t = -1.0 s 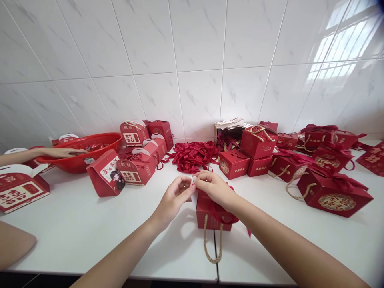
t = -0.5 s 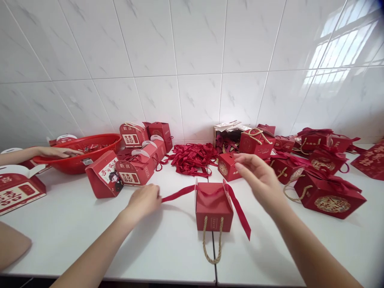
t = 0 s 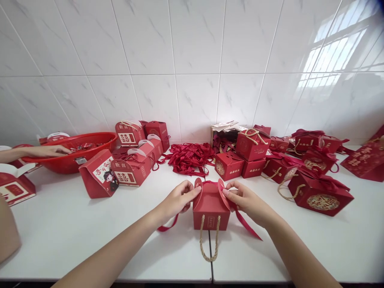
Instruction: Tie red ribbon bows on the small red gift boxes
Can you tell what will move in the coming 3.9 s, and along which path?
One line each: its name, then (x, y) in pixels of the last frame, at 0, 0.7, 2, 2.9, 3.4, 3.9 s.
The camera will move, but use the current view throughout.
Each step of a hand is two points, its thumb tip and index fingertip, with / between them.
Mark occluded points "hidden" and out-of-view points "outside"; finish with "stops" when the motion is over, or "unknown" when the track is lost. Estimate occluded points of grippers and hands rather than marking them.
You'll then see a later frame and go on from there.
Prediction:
red satin ribbon: (210, 186) (213, 187) (215, 184) (227, 158) (217, 141) (209, 156)
left hand: (202, 187)/(194, 195) (183, 178)/(183, 185) (173, 162)/(169, 165) (206, 127)/(208, 138) (220, 144)/(212, 158) (201, 147)/(205, 158)
right hand: (222, 189)/(223, 192) (243, 188)/(250, 192) (263, 163)/(257, 160) (228, 132)/(227, 132) (220, 138)/(225, 155) (229, 156)/(213, 159)

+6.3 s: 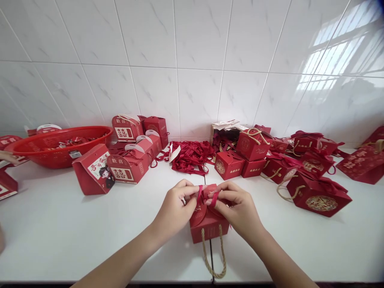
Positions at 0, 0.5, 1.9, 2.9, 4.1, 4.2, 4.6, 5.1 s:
red gift box with rope handles: (209, 218) (209, 218) (234, 206) (268, 184) stops
red satin ribbon: (208, 197) (208, 194) (231, 183) (280, 174) stops
small red gift box with petal flaps: (229, 165) (229, 165) (229, 165) (229, 165) (232, 155) (228, 159) (217, 171) (216, 173)
red satin ribbon: hidden hidden hidden hidden (238, 169) (237, 172) (230, 181) (228, 184)
left hand: (199, 195)/(210, 196) (200, 197)/(212, 203) (182, 179)/(180, 170) (200, 178)/(203, 180) (229, 167)/(223, 153) (225, 172)/(220, 156) (211, 193)/(209, 166) (214, 195)/(208, 164)
right hand: (208, 199)/(207, 204) (211, 202)/(212, 204) (235, 209)/(229, 185) (206, 168)/(204, 177) (240, 144)/(249, 154) (234, 150)/(242, 158) (228, 166)/(233, 172) (224, 169)/(233, 173)

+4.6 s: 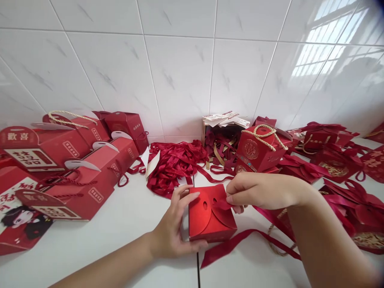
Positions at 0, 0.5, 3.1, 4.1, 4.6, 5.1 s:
small red gift box with petal flaps: (211, 213) (211, 216) (214, 227) (207, 243) stops
red satin ribbon: (237, 238) (233, 238) hidden (233, 254) (233, 256) (233, 252)
left hand: (203, 245)/(198, 196) (208, 250)/(196, 195) (204, 235)/(198, 195) (185, 225)/(197, 194) (185, 222)/(197, 196) (192, 226)/(196, 196)
right hand: (230, 200)/(241, 215) (223, 204)/(239, 211) unknown

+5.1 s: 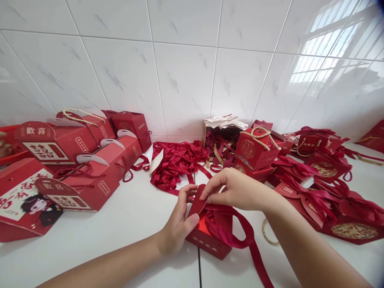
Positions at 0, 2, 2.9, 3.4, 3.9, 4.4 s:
small red gift box with petal flaps: (209, 226) (206, 206) (203, 211) (198, 263) (208, 240) (208, 237)
red satin ribbon: (231, 232) (193, 187) (195, 192) (192, 240) (203, 225) (208, 217)
right hand: (209, 199)/(200, 203) (243, 220)/(237, 221) (252, 135)/(253, 137) (288, 137)/(299, 127) (297, 130)/(291, 132) (323, 123)/(326, 118)

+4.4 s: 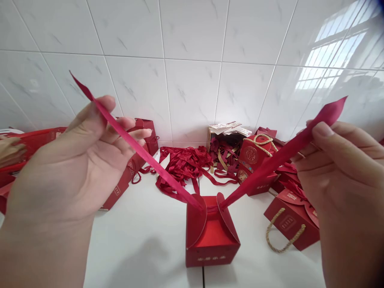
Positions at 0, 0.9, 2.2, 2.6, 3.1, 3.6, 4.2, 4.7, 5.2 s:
small red gift box with petal flaps: (211, 231) (211, 226) (211, 226) (211, 226) (211, 226) (211, 226) (211, 226) (214, 225) (217, 223)
red satin ribbon: (212, 208) (210, 208) (198, 182) (204, 172) (195, 177) (201, 176) (204, 170) (210, 188) (214, 203)
left hand: (106, 112)/(107, 104) (159, 133)/(164, 134) (198, 167)/(202, 159) (197, 159)/(203, 148) (189, 157)/(187, 145) (193, 158)/(191, 149) (186, 157)/(184, 140) (147, 201)/(149, 194) (203, 203)/(192, 208)
right hand: (312, 132)/(315, 128) (266, 145)/(260, 146) (228, 176)/(209, 179) (228, 171)/(218, 170) (252, 168)/(260, 182) (222, 188)/(220, 190) (246, 183)/(247, 187) unknown

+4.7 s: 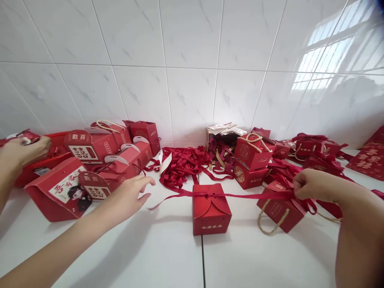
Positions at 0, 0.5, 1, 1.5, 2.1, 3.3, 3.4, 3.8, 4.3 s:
small red gift box with petal flaps: (211, 209) (214, 209) (208, 214) (206, 207) (202, 207) (201, 204) (201, 202) (204, 196) (208, 193)
red satin ribbon: (206, 177) (211, 191) (209, 196) (202, 192) (205, 196) (201, 194) (202, 184) (205, 180) (211, 185)
left hand: (154, 190)/(156, 185) (202, 191)/(192, 196) (225, 193)/(215, 206) unknown

